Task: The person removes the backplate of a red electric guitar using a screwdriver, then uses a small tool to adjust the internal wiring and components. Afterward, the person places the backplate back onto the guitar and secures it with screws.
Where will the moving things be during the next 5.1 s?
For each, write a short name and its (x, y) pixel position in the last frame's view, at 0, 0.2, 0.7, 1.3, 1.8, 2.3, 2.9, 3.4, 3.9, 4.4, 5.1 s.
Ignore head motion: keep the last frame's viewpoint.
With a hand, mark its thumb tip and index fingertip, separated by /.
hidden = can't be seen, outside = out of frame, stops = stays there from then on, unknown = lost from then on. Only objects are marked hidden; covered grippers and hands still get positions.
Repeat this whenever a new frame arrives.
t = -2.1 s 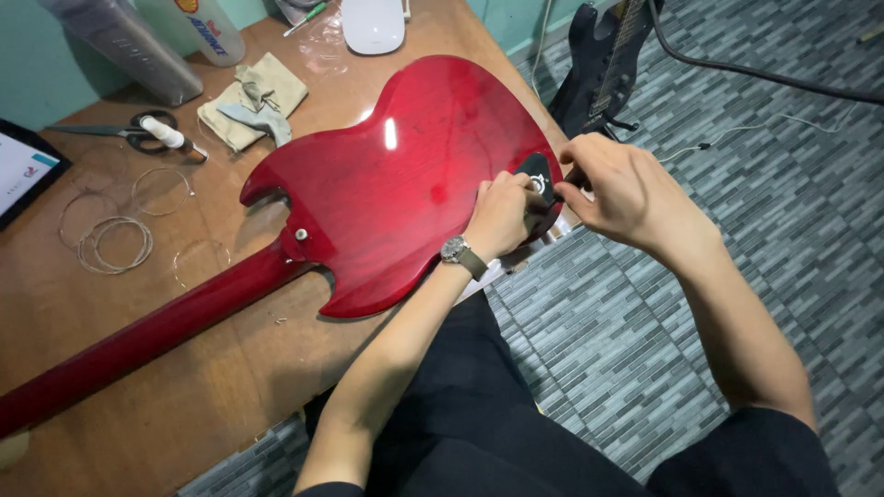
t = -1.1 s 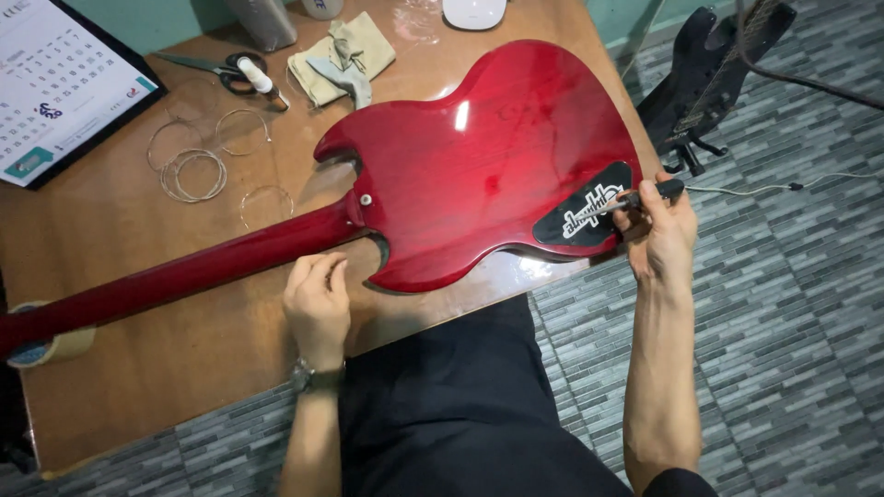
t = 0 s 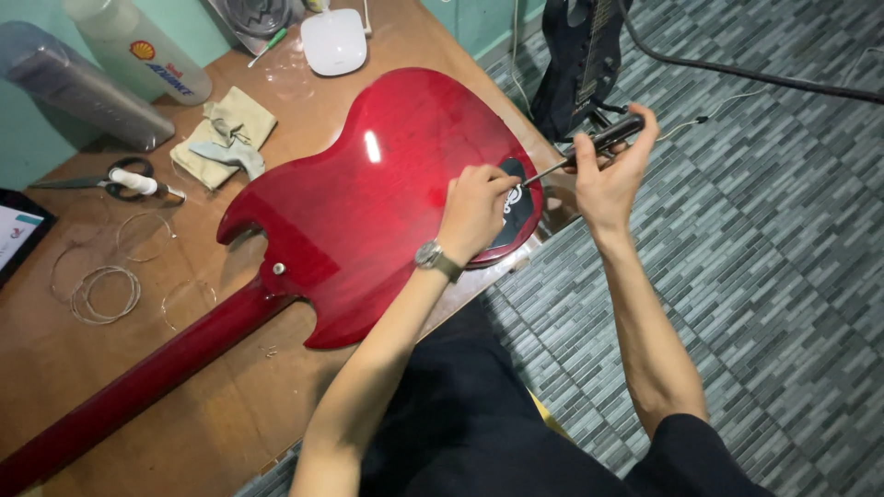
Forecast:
black-handled screwdriver: (591, 149) (579, 147) (545, 141) (545, 141) (535, 148) (534, 141) (531, 148) stops
left hand: (502, 194)/(517, 185) (509, 192)/(523, 183) (512, 171)/(518, 176) (546, 164)/(550, 147) (545, 167)/(544, 158) (546, 161)/(544, 149) (544, 162)/(548, 158) (543, 162)/(548, 152) (542, 161)/(544, 159) (542, 160)/(544, 158) (545, 163)/(551, 155)
right hand: (586, 133)/(634, 104) (564, 130)/(612, 97) (516, 152)/(554, 138) (536, 131)/(560, 125) (522, 122)/(583, 157) (527, 123)/(578, 137) (530, 116)/(574, 133) (528, 118)/(575, 136) (537, 117)/(574, 139) (536, 118)/(576, 136) (526, 124)/(578, 123)

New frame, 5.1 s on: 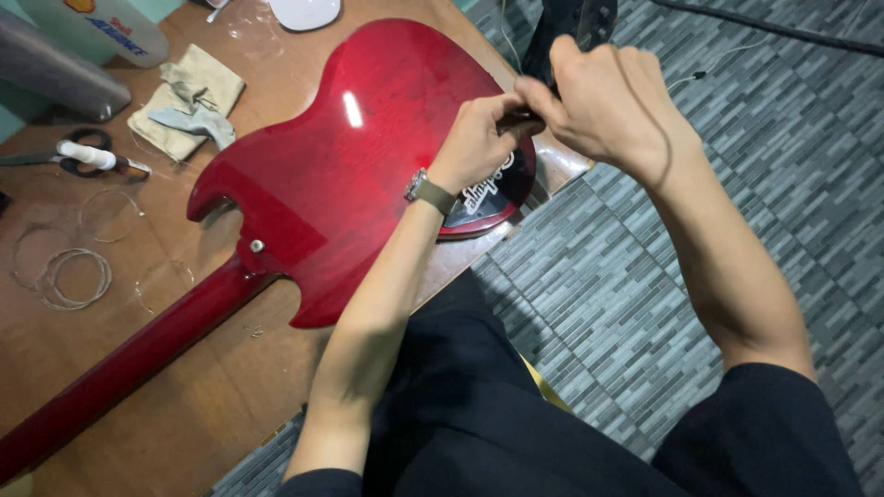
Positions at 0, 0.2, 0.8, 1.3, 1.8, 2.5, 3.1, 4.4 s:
black-handled screwdriver: (530, 110) (527, 108) (530, 102) (531, 108) (520, 119) (521, 120) (520, 129) (522, 110)
left hand: (542, 126)/(548, 117) (532, 125)/(546, 110) (525, 129)/(541, 117) (535, 131)/(545, 116) (517, 134)/(522, 145) (537, 132)/(539, 134) (528, 136)/(532, 139) (537, 129)/(535, 123)
right hand: (521, 81)/(578, 80) (516, 72)/(581, 83) (516, 74)/(569, 107) (526, 76)/(572, 100) (518, 75)/(572, 101) (542, 66)/(556, 105) (527, 86)/(570, 97) (515, 98)/(552, 97)

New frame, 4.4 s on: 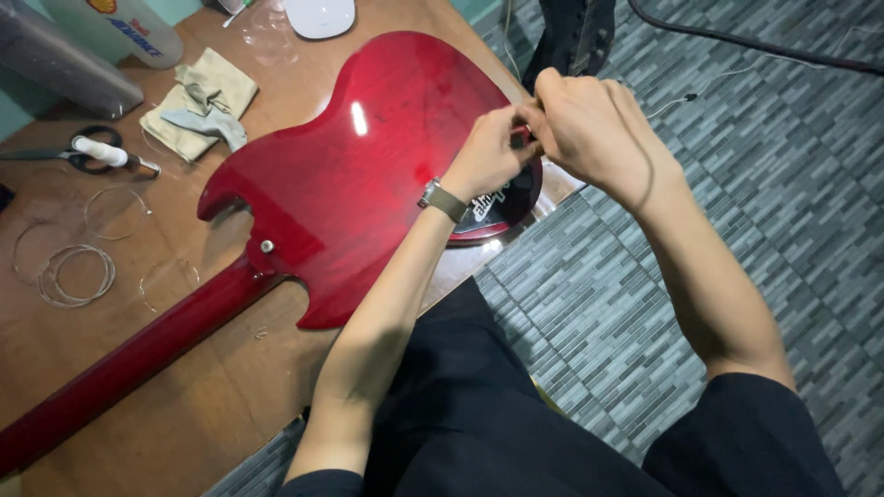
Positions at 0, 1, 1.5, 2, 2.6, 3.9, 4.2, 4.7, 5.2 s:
black-handled screwdriver: (532, 121) (537, 102) (538, 122) (535, 116) (529, 128) (535, 115) (528, 114) (548, 103) (555, 112)
left hand: (544, 140)/(543, 134) (536, 135)/(532, 129) (547, 145)/(548, 114) (528, 143)/(543, 136) (542, 150)/(543, 143) (539, 149)/(536, 126) (540, 144)/(541, 130) (520, 155)/(522, 151) (506, 172)/(513, 167)
right hand: (526, 109)/(561, 110) (537, 114)/(537, 89) (527, 90)/(578, 108) (526, 111)/(549, 98) (517, 118)/(551, 116) (532, 120)/(548, 108) (517, 98)/(562, 104) (542, 119)/(536, 93) (581, 69)/(577, 68)

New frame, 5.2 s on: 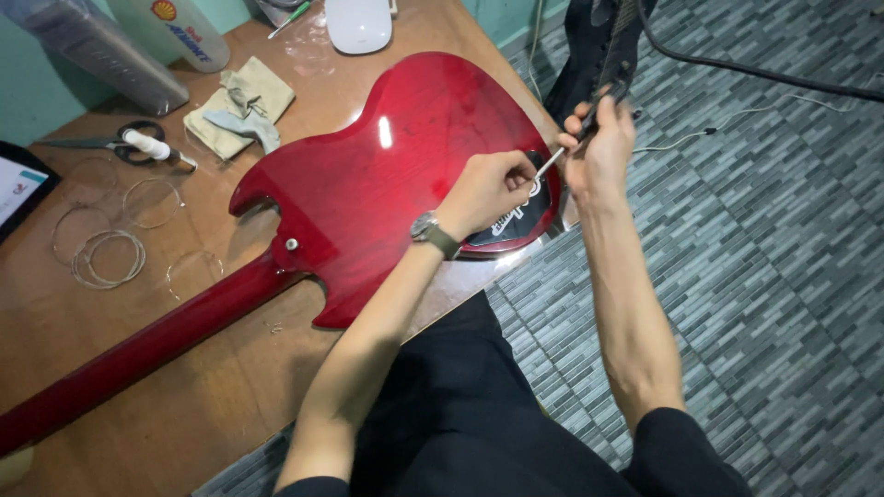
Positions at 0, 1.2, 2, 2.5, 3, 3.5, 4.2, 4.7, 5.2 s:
black-handled screwdriver: (577, 134) (570, 196) (436, 194) (432, 182) (447, 223) (440, 229) (269, 338) (219, 357) (237, 354)
small green-handled screwdriver: (290, 19) (290, 19) (290, 19) (290, 19) (290, 19) (290, 19) (255, 147) (308, 173) (348, 164)
left hand: (526, 188)/(534, 184) (289, 303)/(287, 300) (408, 211)/(406, 195) (370, 165)/(391, 138) (262, 25)/(271, 24) (269, 45)/(279, 41) (226, 196)/(223, 193) (270, 216)/(268, 208) (311, 199)/(316, 198)
right hand: (605, 95)/(602, 94) (568, 177)/(560, 165) (421, 211)/(424, 189) (441, 194)/(429, 181) (450, 220)/(434, 204) (438, 220)/(426, 207) (297, 355)/(254, 357) (223, 364)/(210, 362) (355, 248)/(373, 209)

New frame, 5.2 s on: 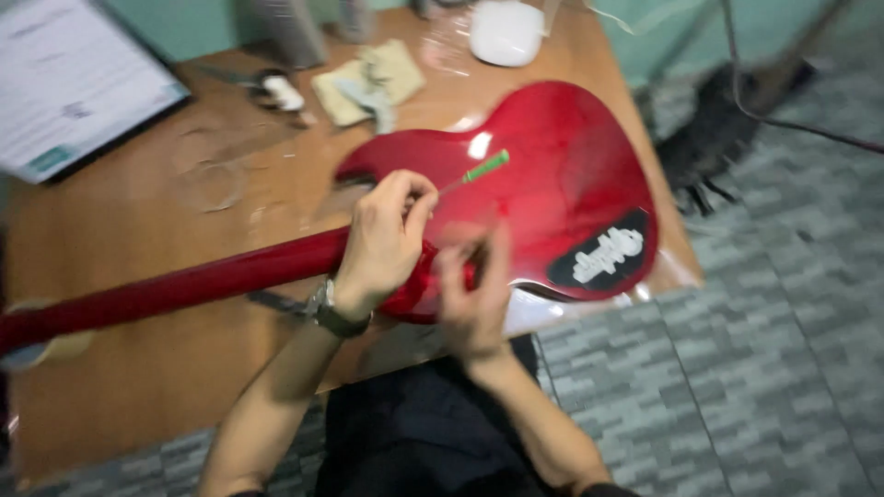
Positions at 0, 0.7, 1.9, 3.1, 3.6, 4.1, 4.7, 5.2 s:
small green-handled screwdriver: (472, 174) (673, 310) (661, 297) (652, 311) (649, 312) (590, 323) (581, 316) (586, 327)
black Epiphone backplate with silver underside: (602, 257) (602, 257) (602, 257) (602, 257) (602, 257) (602, 257) (602, 257) (614, 243)
left hand: (429, 195)/(433, 196) (610, 288)/(613, 240) (598, 299)/(613, 241) (551, 294)/(581, 243) (541, 284)/(574, 239) (551, 288)/(565, 250) (557, 293)/(577, 265) (552, 266)/(578, 241)
right hand: (449, 253)/(478, 223) (670, 308)/(669, 299) (651, 296)/(650, 288) (639, 307)/(631, 300) (633, 309)/(625, 300) (576, 314)/(576, 304) (570, 314)/(575, 305) (574, 324)/(580, 316)

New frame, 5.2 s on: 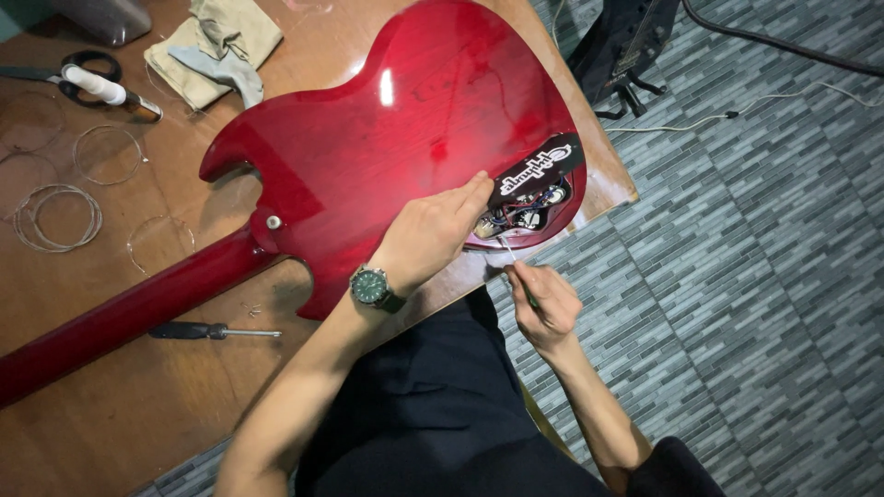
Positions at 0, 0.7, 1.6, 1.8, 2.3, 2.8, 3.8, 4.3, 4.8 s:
small green-handled screwdriver: (521, 272) hidden (571, 278) (569, 282) (545, 274) (521, 266) (594, 184) (576, 117) (587, 110)
black Epiphone backplate with silver underside: (532, 173) (524, 160) (489, 284) (499, 312) (477, 340) (469, 336) (462, 333) stops
left hand: (474, 214)/(494, 180) (454, 199)/(473, 198) (452, 258)/(449, 288) (492, 354)/(492, 333) (476, 354)/(465, 358) (472, 355)/(459, 355) (461, 355)/(454, 354) (458, 353)/(453, 346) (460, 350)/(455, 341)
right hand: (509, 272)/(512, 263) (620, 241)/(624, 235) (551, 273)/(561, 301) (553, 282)/(563, 317) (539, 245)/(544, 204) (499, 247)/(496, 222) (577, 174)/(572, 165) (560, 140)/(566, 145) (556, 143)/(574, 132)

